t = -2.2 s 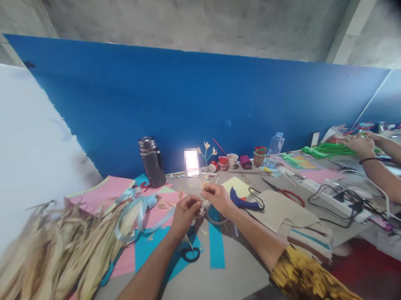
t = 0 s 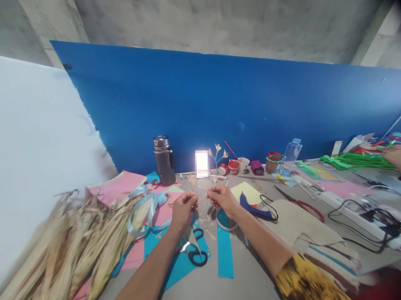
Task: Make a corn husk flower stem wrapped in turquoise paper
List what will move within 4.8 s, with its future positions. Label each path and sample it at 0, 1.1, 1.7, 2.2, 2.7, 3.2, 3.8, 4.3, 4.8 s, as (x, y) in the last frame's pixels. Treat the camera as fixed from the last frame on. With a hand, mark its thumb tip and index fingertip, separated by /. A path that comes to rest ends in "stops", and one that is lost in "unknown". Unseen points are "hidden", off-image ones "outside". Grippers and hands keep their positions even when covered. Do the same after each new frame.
corn husk flower: (192, 181) (185, 185) (186, 184) (190, 185) (191, 185) (198, 194) (180, 181) (190, 182) (202, 187)
left hand: (199, 195)/(196, 199) (199, 193)/(196, 198) (199, 193)/(196, 198) (200, 196)/(198, 196) (202, 196)/(199, 196) (204, 198)/(201, 200) (191, 190)/(190, 191) (200, 194)/(197, 195) (199, 197)/(198, 197)
right hand: (206, 193)/(208, 194) (200, 200)/(204, 202) (200, 202)/(204, 204) (203, 200)/(205, 202) (202, 201)/(203, 204) (204, 201)/(203, 203) (218, 183)/(219, 185) (200, 207)/(202, 207) (209, 200)/(210, 200)

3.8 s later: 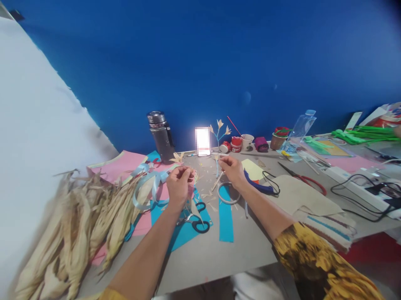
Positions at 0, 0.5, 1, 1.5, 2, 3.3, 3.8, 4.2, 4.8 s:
corn husk flower: (179, 159) (189, 160) (202, 165) (202, 165) (190, 178) (194, 176) (190, 178) (191, 178) (190, 181)
left hand: (191, 169)/(189, 170) (199, 172)/(197, 173) (199, 175)/(198, 174) (195, 173)/(195, 172) (179, 168)/(178, 169) (200, 184)/(203, 185) (182, 181)/(188, 179) (184, 175)/(187, 175) (176, 170)/(179, 171)
right hand: (219, 161)/(219, 163) (200, 184)/(202, 184) (210, 177)/(210, 178) (212, 174)/(213, 174) (218, 160)/(218, 163) (228, 163)/(227, 165) (227, 165)/(226, 166) (226, 166)/(225, 169) (226, 167)/(224, 169)

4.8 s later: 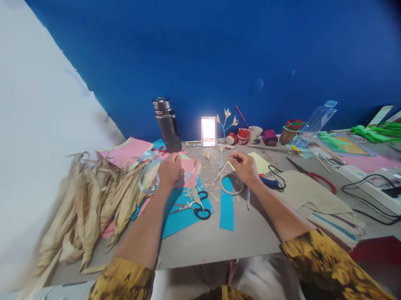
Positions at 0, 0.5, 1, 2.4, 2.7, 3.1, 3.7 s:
thin wooden stick: (221, 172) (222, 171) (222, 171) (227, 162) (226, 162) (226, 162) (222, 162)
wide turquoise paper strip: (227, 203) (227, 203) (227, 203) (223, 195) (223, 195) (219, 190) (189, 152)
left hand: (180, 158)/(183, 159) (192, 175)/(196, 176) (189, 169)/(196, 169) (225, 193)/(216, 187) (220, 190)/(214, 186) (212, 186)/(213, 188) (192, 153)/(188, 154)
right hand: (231, 158)/(229, 160) (230, 158)/(229, 161) (230, 159)/(229, 161) (229, 169)/(229, 171) (231, 168)/(231, 169) (231, 167)/(232, 168) (220, 173)/(221, 175)

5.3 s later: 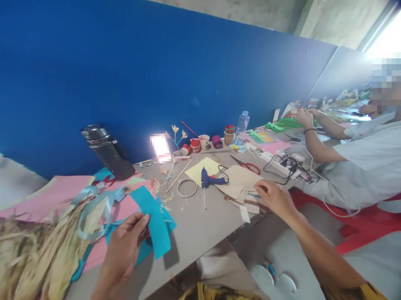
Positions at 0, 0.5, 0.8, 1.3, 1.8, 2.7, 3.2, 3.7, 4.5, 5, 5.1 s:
wide turquoise paper strip: (154, 218) (153, 207) (137, 203) (94, 206) (73, 235) (162, 215) (138, 206) (131, 194) (139, 194) (145, 199) (145, 200)
black-handled scissors: (148, 237) (148, 237) (148, 237) (148, 237) (146, 236) (161, 230) (183, 213) (175, 237) (174, 231) (172, 226) (172, 225)
left hand: (153, 214)/(148, 218) (150, 206)/(146, 211) (135, 204)/(129, 208) (94, 207)/(83, 215) (70, 238)/(67, 240) (162, 207)/(160, 220) (138, 201)/(132, 214) (133, 192)/(129, 202) (142, 193)/(138, 203) (150, 194)/(141, 207) (150, 194)/(141, 207)

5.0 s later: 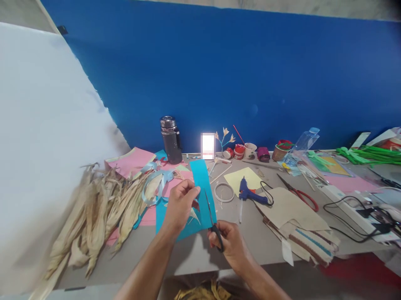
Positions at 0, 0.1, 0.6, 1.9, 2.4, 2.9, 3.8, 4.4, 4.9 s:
corn husk flower: hidden hidden hidden hidden hidden hidden hidden (184, 168) (194, 174)
wide turquoise paper strip: (204, 193) (203, 194) (211, 200) (180, 205) stops
narrow turquoise paper strip: hidden hidden hidden (198, 200) (201, 205) (181, 173) (218, 195) (204, 182) (223, 196)
black-handled scissors: (213, 225) (213, 224) (216, 215) (217, 210) (221, 232) (215, 232) stops
left hand: (202, 187)/(192, 196) (202, 188)/(193, 196) (209, 195)/(201, 203) (169, 198)/(174, 195) (184, 186)/(186, 188) (172, 172)/(171, 173) (181, 180)/(180, 180) (183, 187)/(181, 188) (207, 183)/(204, 183)
right hand: (208, 234)/(212, 242) (208, 233)/(211, 242) (210, 222)/(213, 232) (213, 216)/(214, 227) (233, 245)/(227, 231) (226, 242)/(225, 232) (203, 188)/(206, 193) (197, 182)/(197, 183) (209, 192)/(210, 192)

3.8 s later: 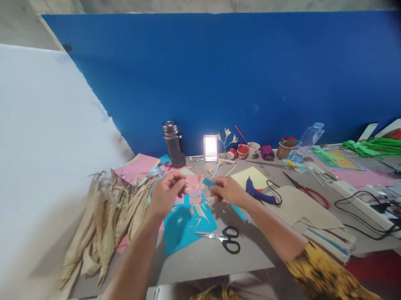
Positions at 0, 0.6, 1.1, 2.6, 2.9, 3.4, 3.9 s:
corn husk flower: hidden (188, 171) (199, 177) (207, 179) (211, 191) (212, 177) (208, 179)
narrow turquoise paper strip: (224, 197) (209, 184) (230, 198) (228, 195) (223, 196) (219, 194) (218, 192)
left hand: (186, 183)/(186, 184) (189, 190)/(187, 192) (212, 186)/(209, 186) (217, 190)/(215, 191) (222, 194)/(217, 194) (217, 191)/(211, 190) (217, 191)/(212, 191)
right hand: (209, 191)/(212, 195) (203, 185)/(203, 185) (215, 194)/(216, 195) (226, 181)/(227, 186) (222, 185)/(223, 189) (218, 191)/(217, 190) (218, 192)/(217, 193)

